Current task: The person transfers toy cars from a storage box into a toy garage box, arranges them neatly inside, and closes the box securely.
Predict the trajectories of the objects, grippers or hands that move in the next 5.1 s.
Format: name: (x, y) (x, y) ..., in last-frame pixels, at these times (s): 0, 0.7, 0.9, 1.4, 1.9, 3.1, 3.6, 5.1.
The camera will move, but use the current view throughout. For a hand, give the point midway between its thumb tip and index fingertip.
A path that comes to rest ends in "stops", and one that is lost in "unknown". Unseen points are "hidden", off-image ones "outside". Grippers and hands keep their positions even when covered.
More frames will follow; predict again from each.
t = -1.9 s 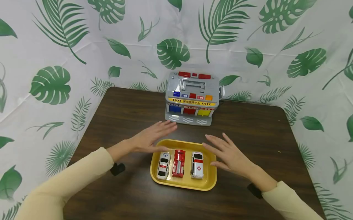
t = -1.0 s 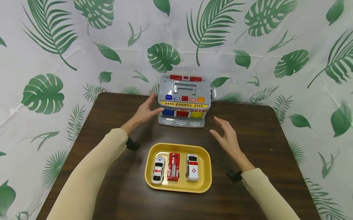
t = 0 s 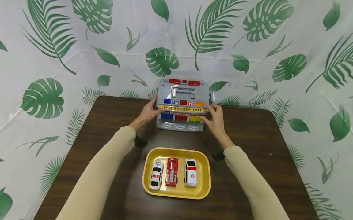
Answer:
right hand: (203, 111) (201, 110) (201, 110) (201, 109) (202, 109) (206, 158) (199, 170) (190, 172)

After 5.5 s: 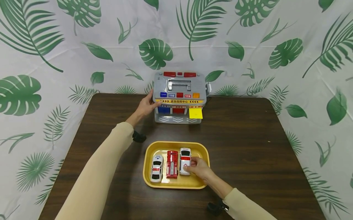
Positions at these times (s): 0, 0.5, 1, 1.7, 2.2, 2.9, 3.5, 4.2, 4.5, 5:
white toy ambulance: (185, 161) (183, 160) (187, 150) (203, 132) (212, 126) (211, 124) (204, 124) (199, 124) stops
right hand: (188, 164) (187, 163) (190, 152) (206, 136) (214, 130) (215, 127) (208, 127) (203, 124) stops

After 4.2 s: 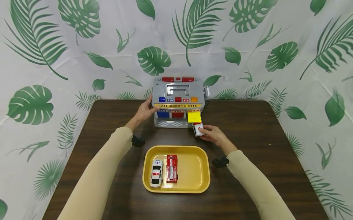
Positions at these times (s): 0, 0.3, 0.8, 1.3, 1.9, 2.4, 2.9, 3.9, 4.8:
right hand: (202, 127) (201, 127) (200, 127) (199, 127) (200, 126) (201, 125) (202, 122) (206, 114) (201, 115)

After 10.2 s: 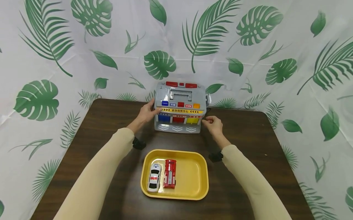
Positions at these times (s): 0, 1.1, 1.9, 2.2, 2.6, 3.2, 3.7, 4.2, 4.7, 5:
right hand: (206, 120) (187, 113) (183, 110) stops

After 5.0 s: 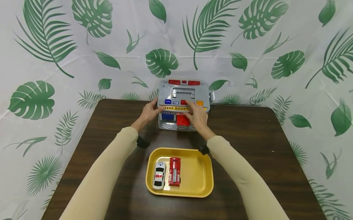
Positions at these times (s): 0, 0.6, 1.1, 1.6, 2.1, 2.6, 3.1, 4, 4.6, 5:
red toy fire truck: (175, 171) (175, 171) (175, 171) (175, 171) (175, 171) (174, 171) (173, 173) (178, 159) (193, 135) (201, 128)
right hand: (186, 107) (190, 123) (184, 156) (182, 167) (178, 170) (176, 173) (176, 174) (183, 160) (197, 136) (205, 128)

